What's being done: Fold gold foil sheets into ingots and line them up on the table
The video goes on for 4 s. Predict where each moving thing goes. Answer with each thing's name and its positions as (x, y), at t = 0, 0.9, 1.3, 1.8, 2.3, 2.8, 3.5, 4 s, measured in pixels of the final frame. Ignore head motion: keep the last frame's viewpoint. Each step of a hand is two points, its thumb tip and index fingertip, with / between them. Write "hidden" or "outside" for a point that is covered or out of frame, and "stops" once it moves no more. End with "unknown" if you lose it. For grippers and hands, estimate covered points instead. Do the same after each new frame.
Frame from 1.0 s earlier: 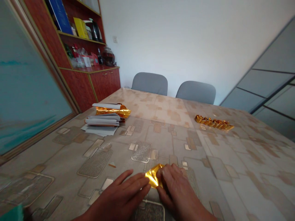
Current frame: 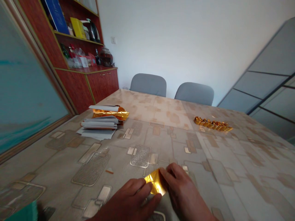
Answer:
folded gold foil sheet: (156, 182) (159, 186) (157, 185) (154, 192) (154, 194) (153, 195) (153, 194) (151, 189)
right hand: (167, 181)/(159, 182) (173, 183)/(170, 185) (170, 185)/(167, 196) (164, 200)/(158, 204) (160, 208)/(156, 206) (166, 210)/(151, 200) (161, 209)/(158, 207) (162, 191)/(162, 194)

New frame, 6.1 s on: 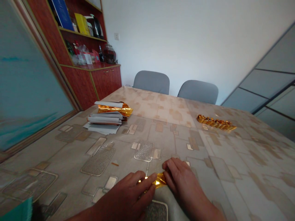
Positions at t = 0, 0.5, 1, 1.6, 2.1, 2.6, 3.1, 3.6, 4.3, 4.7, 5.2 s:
folded gold foil sheet: (159, 180) (158, 180) (159, 179) (158, 180) (160, 180) (157, 182) (157, 181) (159, 181) (154, 176) (156, 176) (157, 174)
left hand: (140, 204)/(159, 191) (141, 203)/(163, 188) (134, 206)/(162, 189) outside/(160, 195) outside/(163, 193) outside/(164, 193) outside/(163, 195) outside/(160, 194) (133, 214)/(153, 185) (151, 174)/(150, 173) (151, 177)/(151, 178)
right hand: (167, 172)/(165, 174) (165, 187)/(158, 181) (170, 190)/(163, 179) (167, 218)/(161, 185) (176, 197)/(166, 183) (166, 199)/(160, 178) (171, 213)/(158, 182) (174, 219)/(158, 187) (159, 219)/(156, 183) (163, 214)/(158, 183) (160, 174)/(159, 179)

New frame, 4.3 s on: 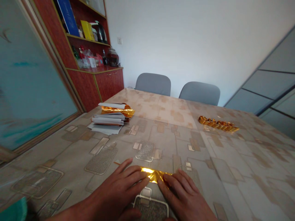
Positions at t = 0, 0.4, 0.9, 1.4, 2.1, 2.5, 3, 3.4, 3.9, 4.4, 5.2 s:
folded gold foil sheet: (155, 176) (157, 176) (158, 175) (162, 175) (161, 178) (162, 174) (162, 164) (159, 168) (160, 166) (164, 163) (164, 163)
left hand: (134, 213)/(154, 185) (152, 174)/(152, 173) (152, 177)/(152, 178) (153, 168)/(150, 177) (155, 171)/(151, 180) (156, 170)/(153, 178) (157, 173)/(158, 165) (161, 176)/(155, 168) (163, 170)/(160, 174) (158, 161)/(161, 159) (153, 158)/(150, 161)
right hand: (160, 219)/(157, 183) (164, 214)/(159, 184) (161, 175)/(160, 179) (172, 167)/(171, 175) (163, 182)/(164, 190) (167, 177)/(162, 178) (168, 170)/(165, 171) (163, 176)/(159, 175) (165, 174)/(161, 174) (170, 170)/(164, 167) (171, 168)/(167, 166)

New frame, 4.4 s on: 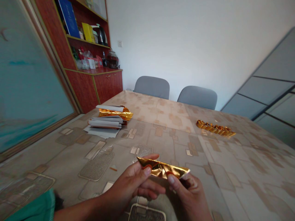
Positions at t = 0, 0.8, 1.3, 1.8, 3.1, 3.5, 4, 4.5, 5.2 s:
folded gold foil sheet: (162, 169) (162, 169) (161, 179) (157, 187) (157, 184) (154, 176) (156, 175) (155, 175) (153, 171)
left hand: (156, 167)/(159, 165) (151, 164)/(148, 167) (156, 177)/(152, 183) (156, 189)/(151, 191) (158, 173)/(151, 180) (158, 175)/(154, 179) (160, 184)/(157, 188) (160, 181)/(156, 187) (159, 174)/(153, 178)
right hand: (168, 176)/(162, 173) (169, 175)/(165, 172) (164, 181)/(162, 184) (166, 177)/(169, 189) (157, 208)/(150, 194) (159, 201)/(154, 197) (159, 185)/(164, 195) (157, 188)/(162, 197) (160, 182)/(161, 185)

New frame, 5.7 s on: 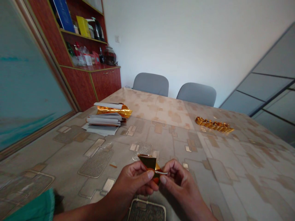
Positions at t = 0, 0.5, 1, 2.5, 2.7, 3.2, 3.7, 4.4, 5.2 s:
folded gold foil sheet: (153, 168) (152, 167) (152, 167) (154, 169) (156, 181) (160, 196) (161, 178) (156, 183) (157, 182)
left hand: (159, 172)/(154, 175) (157, 169)/(153, 173) (157, 170)/(154, 174) (157, 170)/(154, 176) (158, 182)/(156, 190) (160, 197)/(156, 210) (158, 187)/(160, 181) (156, 173)/(150, 175) (159, 174)/(150, 177)
right hand: (161, 176)/(165, 179) (158, 181)/(157, 183) (158, 177)/(157, 187) (161, 188)/(153, 192) (168, 185)/(163, 179) (161, 200)/(156, 199) (163, 180)/(165, 188) (160, 194)/(149, 182) (157, 197)/(148, 192)

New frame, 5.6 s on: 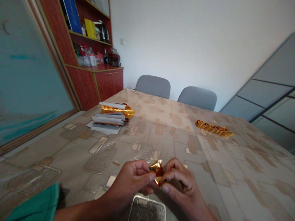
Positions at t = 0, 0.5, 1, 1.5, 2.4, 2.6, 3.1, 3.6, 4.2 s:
left hand: (162, 173)/(153, 178) (158, 168)/(150, 172) (161, 172)/(152, 176) (163, 176)/(154, 179) (163, 179)/(157, 183) (163, 175)/(158, 179) (163, 178)/(157, 181) (160, 171)/(154, 175) (160, 171)/(155, 175)
right hand: (163, 186)/(161, 188) (160, 193)/(151, 184) (160, 195)/(155, 191) (161, 177)/(166, 187) (157, 179)/(165, 189) (162, 178)/(164, 184) (160, 176)/(165, 187) (161, 180)/(165, 182) (165, 179)/(167, 186)

